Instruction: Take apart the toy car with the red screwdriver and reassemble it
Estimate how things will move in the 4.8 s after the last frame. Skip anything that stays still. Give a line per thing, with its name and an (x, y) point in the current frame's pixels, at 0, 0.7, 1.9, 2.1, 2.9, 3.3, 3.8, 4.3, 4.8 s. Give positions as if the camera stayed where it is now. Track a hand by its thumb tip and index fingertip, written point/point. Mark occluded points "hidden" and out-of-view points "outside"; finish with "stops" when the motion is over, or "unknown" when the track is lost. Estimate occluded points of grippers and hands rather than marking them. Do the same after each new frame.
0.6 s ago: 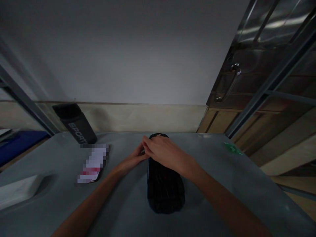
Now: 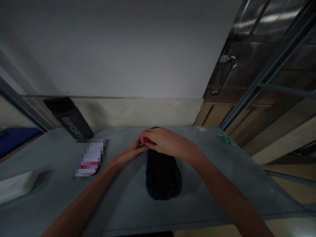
red screwdriver: (147, 140) (146, 144) (177, 135) (174, 138) hidden hidden hidden (174, 146) (174, 146)
left hand: (149, 147)/(150, 139) (151, 147)/(152, 135) (151, 146)/(151, 134) (151, 146)/(151, 134) (149, 143)/(151, 132) (148, 143)/(150, 132) (149, 148)/(151, 132) stops
right hand: (147, 144)/(145, 147) (144, 138)/(145, 138) (176, 136)/(174, 137) (173, 141)/(171, 142) (165, 123)/(159, 126) (167, 122)/(161, 124) (167, 122)/(161, 126) (141, 159)/(137, 144) (146, 155)/(139, 139)

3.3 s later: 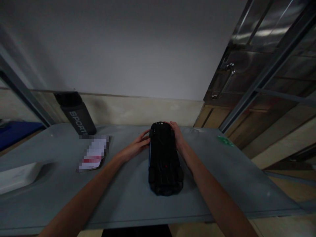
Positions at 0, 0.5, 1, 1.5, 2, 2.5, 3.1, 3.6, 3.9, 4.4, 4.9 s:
black toy car chassis: (164, 157) (165, 159) (165, 161) (166, 161) (190, 151) (193, 154) (192, 155) (194, 157) (194, 156) (193, 158) (195, 160)
right hand: (169, 121)/(163, 123) (169, 121)/(163, 124) (143, 155)/(140, 140) (149, 151)/(143, 135) (188, 136)/(186, 133) (196, 145)/(191, 140) (195, 148)/(189, 146) (196, 148)/(189, 144) (196, 148)/(191, 144) stops

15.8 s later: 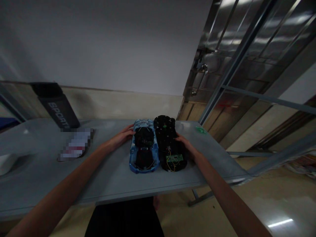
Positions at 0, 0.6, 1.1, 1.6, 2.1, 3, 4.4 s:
black toy car chassis: (170, 143) (174, 140) (180, 136) (177, 135) (176, 130) (146, 143) (145, 148)
right hand: (174, 139)/(168, 134) (177, 136)/(174, 135) (183, 132)/(177, 133) (185, 126)/(168, 128) (181, 117)/(167, 124) (131, 131)/(145, 124) (156, 134)/(154, 129)

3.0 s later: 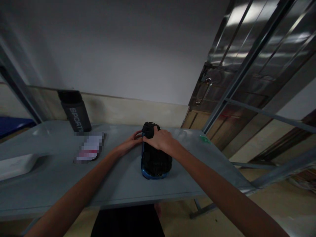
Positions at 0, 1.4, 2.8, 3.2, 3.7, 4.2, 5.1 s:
red screwdriver: hidden (164, 139) (168, 144) (168, 144) (168, 139) stops
right hand: (143, 138)/(154, 131) (162, 140)/(160, 136) (165, 149)/(168, 150) (165, 147)/(165, 149) (162, 142)/(165, 145) stops

